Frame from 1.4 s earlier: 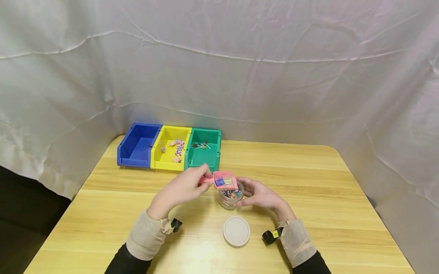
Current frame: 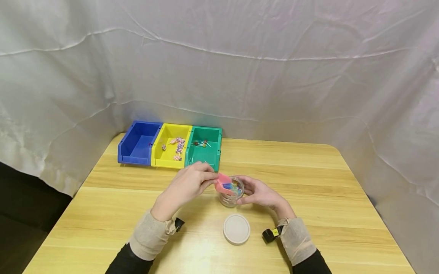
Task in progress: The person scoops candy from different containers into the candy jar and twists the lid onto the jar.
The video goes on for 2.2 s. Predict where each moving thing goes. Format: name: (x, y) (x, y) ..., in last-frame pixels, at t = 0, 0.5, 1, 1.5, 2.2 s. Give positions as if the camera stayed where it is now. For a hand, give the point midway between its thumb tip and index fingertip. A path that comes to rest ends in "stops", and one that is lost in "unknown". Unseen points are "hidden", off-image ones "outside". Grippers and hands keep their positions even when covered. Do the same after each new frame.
pink plastic scoop: (223, 183) (224, 181) (224, 181) (214, 163) (181, 142)
left hand: (219, 180) (219, 179) (217, 178) (205, 162) (171, 143)
right hand: (236, 190) (236, 190) (236, 190) (236, 182) (231, 148)

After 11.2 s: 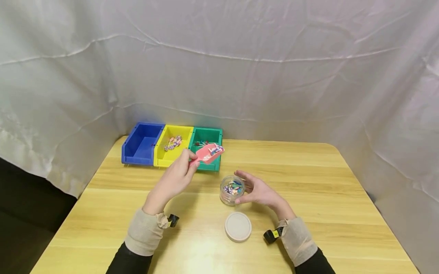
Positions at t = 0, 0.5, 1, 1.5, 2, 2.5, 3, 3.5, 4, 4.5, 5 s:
pink plastic scoop: (207, 154) (220, 164) (225, 176) (223, 182) (223, 183) (224, 182) (225, 182) (226, 180) (226, 180) (226, 180) (223, 177)
bunch of pink and white wrapped candies: (213, 151) (226, 161) (231, 177) (229, 184) stops
left hand: (199, 161) (212, 169) (215, 179) (215, 184) (216, 184) (219, 180) (222, 177) (222, 176) (221, 176) (222, 177) (217, 173)

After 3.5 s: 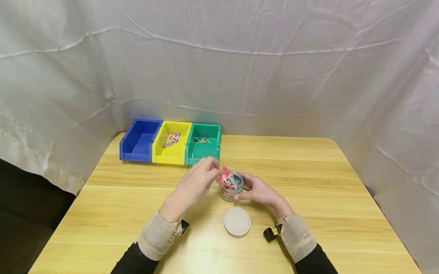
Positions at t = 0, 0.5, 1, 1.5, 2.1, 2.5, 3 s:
pink plastic scoop: (224, 177) (224, 177) (225, 176) (221, 174) (222, 176) (222, 171) (200, 146)
left hand: (220, 172) (220, 173) (220, 174) (216, 170) (219, 171) (216, 167) (194, 148)
right hand: (234, 185) (234, 185) (234, 185) (235, 185) (235, 185) (236, 184) (238, 161)

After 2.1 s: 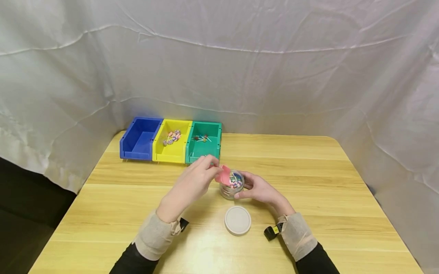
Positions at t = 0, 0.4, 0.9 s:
pink plastic scoop: (223, 175) (222, 170) (200, 145)
left hand: (219, 170) (216, 167) (195, 147)
right hand: (236, 184) (236, 183) (239, 160)

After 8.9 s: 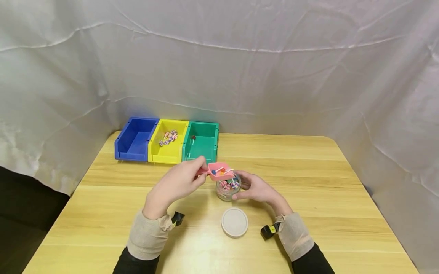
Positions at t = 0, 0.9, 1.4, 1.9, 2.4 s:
pink plastic scoop: (218, 171) (222, 182) (219, 174) (206, 153) (188, 131)
bunch of small colorful lollipops: (220, 171) (231, 180) stops
left hand: (207, 174) (218, 181) (216, 172) (197, 153) (173, 138)

